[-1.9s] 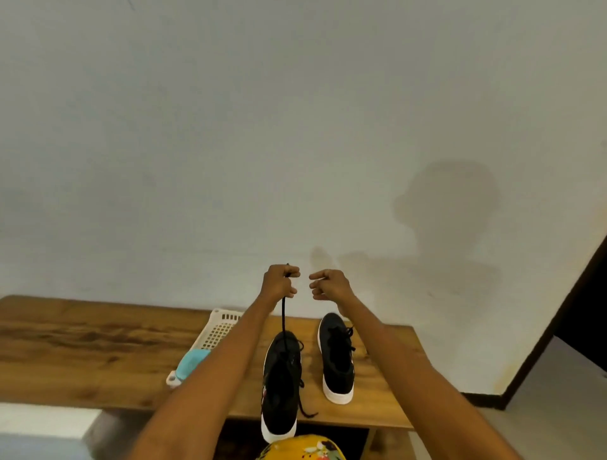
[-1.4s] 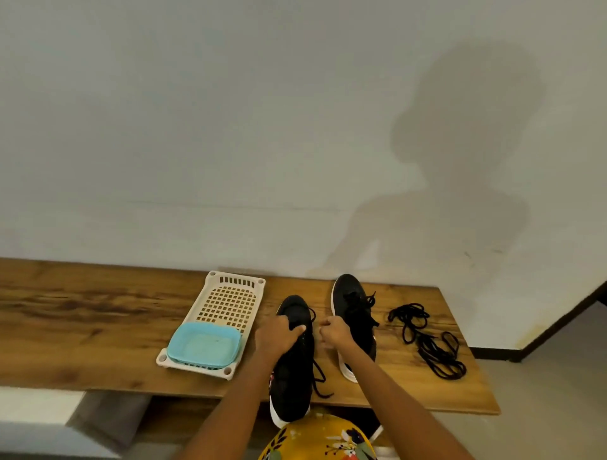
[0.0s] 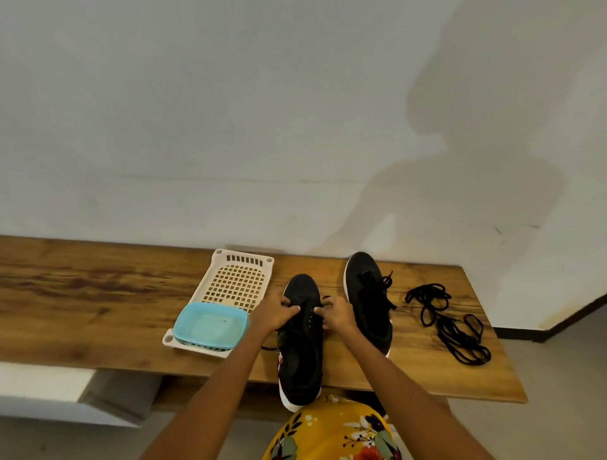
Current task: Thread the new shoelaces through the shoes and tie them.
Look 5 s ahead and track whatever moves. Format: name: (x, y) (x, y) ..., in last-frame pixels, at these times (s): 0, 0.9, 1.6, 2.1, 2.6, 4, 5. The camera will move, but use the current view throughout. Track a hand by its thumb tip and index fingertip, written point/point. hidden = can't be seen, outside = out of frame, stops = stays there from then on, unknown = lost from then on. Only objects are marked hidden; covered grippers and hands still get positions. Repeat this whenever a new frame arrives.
black shoelace: (305, 315) (295, 286) (293, 315) (305, 303) (308, 302) (316, 309) (325, 261)
left hand: (299, 305)/(290, 301) (294, 289)/(297, 287) (298, 291)/(301, 291) (309, 294)/(304, 283) (302, 296)/(302, 293) (309, 307)/(312, 298) (318, 274)/(316, 279)
right hand: (315, 309)/(319, 305) (301, 287)/(294, 298) (296, 297)/(291, 308) (308, 303)/(305, 292) (311, 298)/(313, 294) (316, 308)/(315, 316) (379, 221)/(372, 220)

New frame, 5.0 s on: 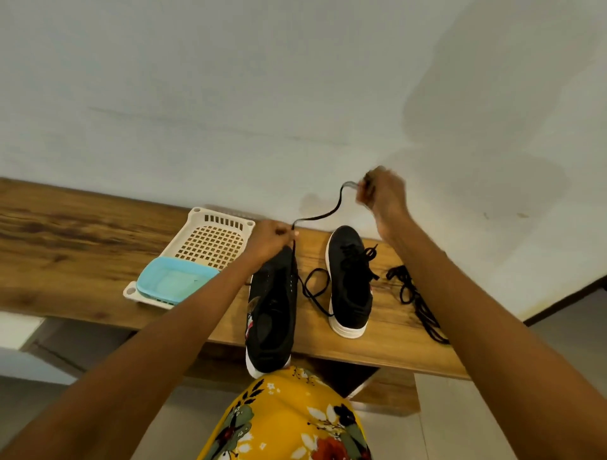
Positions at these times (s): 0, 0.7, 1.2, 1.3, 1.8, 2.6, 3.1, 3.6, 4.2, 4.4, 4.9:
black shoelace: (308, 219) (309, 279) (259, 276) (256, 278) (257, 277) (254, 229) (246, 212) (251, 260) (297, 283) stops
left hand: (300, 234)/(296, 240) (279, 284)/(270, 262) (252, 286)/(252, 281) (253, 286)/(252, 280) (256, 280)/(258, 274) (253, 232)/(258, 223) (224, 219)/(235, 210) (251, 247)/(255, 244) (287, 286)/(289, 283) (292, 287)/(295, 286) (291, 285)/(290, 280)
right hand: (370, 180)/(363, 178) (329, 234)/(328, 239) (266, 273)/(262, 269) (260, 275)/(258, 274) (261, 275)/(259, 274) (256, 181)/(252, 187) (293, 135)/(286, 141) (248, 251)/(244, 264) (301, 297)/(301, 288) (299, 297)/(297, 291) (296, 296)/(294, 286)

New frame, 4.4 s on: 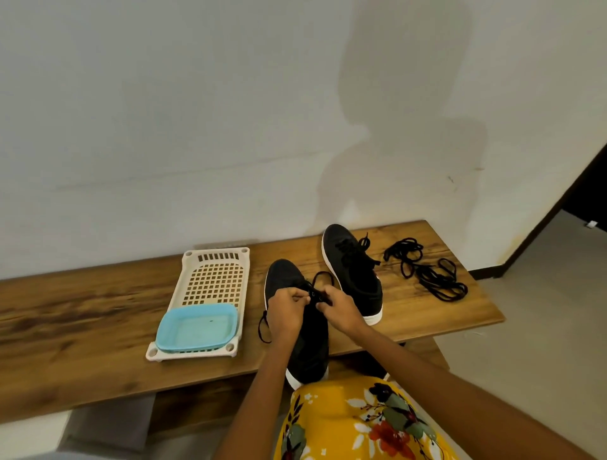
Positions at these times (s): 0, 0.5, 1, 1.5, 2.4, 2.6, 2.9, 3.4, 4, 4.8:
black shoelace: (313, 294) (312, 294) (305, 292) (308, 291) (315, 243) (319, 228) (343, 291) (298, 306) (283, 309) (263, 275)
left hand: (308, 297)/(310, 295) (307, 296)/(305, 291) (300, 294)/(306, 287) (299, 295)/(301, 281) (314, 274)/(311, 283) (315, 244)/(311, 248) (298, 275)/(295, 264) (290, 312)/(285, 305) (278, 310)/(284, 312) (238, 272)/(247, 264)
right hand: (317, 303)/(313, 299) (314, 304)/(309, 295) (307, 291)/(305, 295) (309, 294)/(307, 297) (346, 170)/(342, 168) (379, 149)/(377, 148) (370, 195)/(362, 193) (300, 301)/(298, 306) (283, 306)/(286, 307) (253, 257)/(258, 269)

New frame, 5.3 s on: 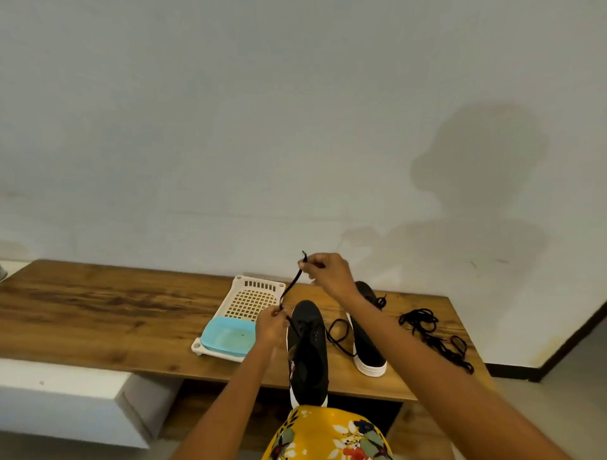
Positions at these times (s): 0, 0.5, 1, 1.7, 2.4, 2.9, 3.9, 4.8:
black sneaker with white sole: (308, 355) (308, 355) (310, 338) (309, 354) (309, 354) (309, 354) (305, 352) (307, 349)
black shoelace: (285, 294) (283, 338) (332, 333) (342, 260) (327, 309) (317, 307) (295, 327) (296, 319)
left hand: (285, 311)/(290, 314) (280, 341)/(284, 341) (296, 332)/(303, 323) (340, 268)/(352, 275) (313, 290)/(319, 293) (309, 298)/(304, 300) (290, 321)/(293, 327) (293, 317)/(294, 320)
right hand: (300, 263)/(301, 264) (290, 335)/(284, 336) (331, 346)/(340, 336) (360, 232)/(351, 239) (350, 305)/(359, 303) (318, 304)/(316, 303) (299, 321)/(297, 322) (303, 318)/(301, 313)

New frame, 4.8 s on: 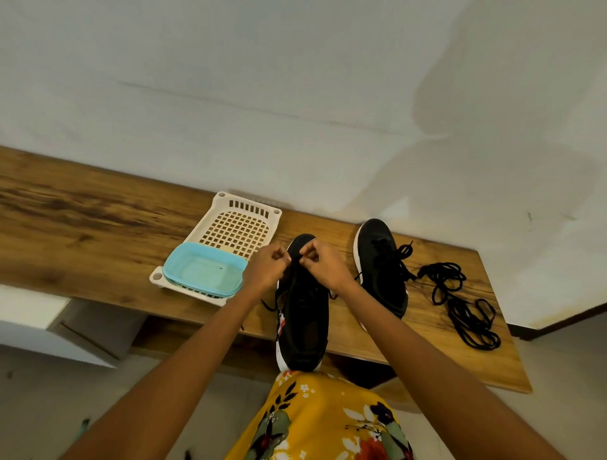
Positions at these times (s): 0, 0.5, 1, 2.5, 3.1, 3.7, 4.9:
black sneaker with white sole: (303, 304) (305, 310) (305, 310) (311, 308) (311, 307) (312, 316) (300, 306)
black shoelace: (292, 260) (309, 205) (270, 185) (328, 280) (328, 280) (367, 217) (292, 285)
left hand: (288, 256)/(289, 261) (305, 234)/(312, 237) (244, 178)/(253, 183) (326, 275)/(326, 276) (323, 274)/(323, 268) (359, 239)/(353, 246) (288, 285)/(282, 275)
right hand: (302, 259)/(300, 252) (323, 126)/(316, 127) (341, 155)/(336, 157) (335, 275)/(331, 292) (333, 278)/(328, 282) (439, 151)/(436, 148) (297, 278)/(293, 279)

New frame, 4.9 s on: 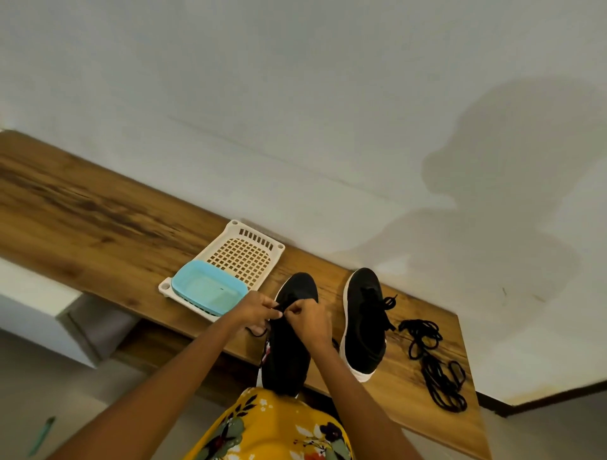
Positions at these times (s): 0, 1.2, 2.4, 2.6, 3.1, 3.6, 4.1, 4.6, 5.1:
black shoelace: (284, 314) (320, 263) (315, 321) (316, 325) (318, 319) (367, 292) (305, 323) (299, 316) (301, 314)
left hand: (280, 314)/(275, 304) (302, 288)/(304, 284) (309, 323)/(310, 324) (312, 323)/(314, 325) (309, 319)/(319, 313) (302, 315)/(319, 310) (273, 315)/(277, 304) (255, 306)/(257, 311) (265, 298)/(271, 296)
right hand: (289, 309)/(285, 309) (369, 209)/(362, 215) (319, 328)/(316, 321) (318, 328)/(313, 321) (322, 320)/(319, 328) (436, 249)/(433, 247) (330, 326)/(325, 321) (329, 329)/(326, 337) (335, 328)/(326, 327)

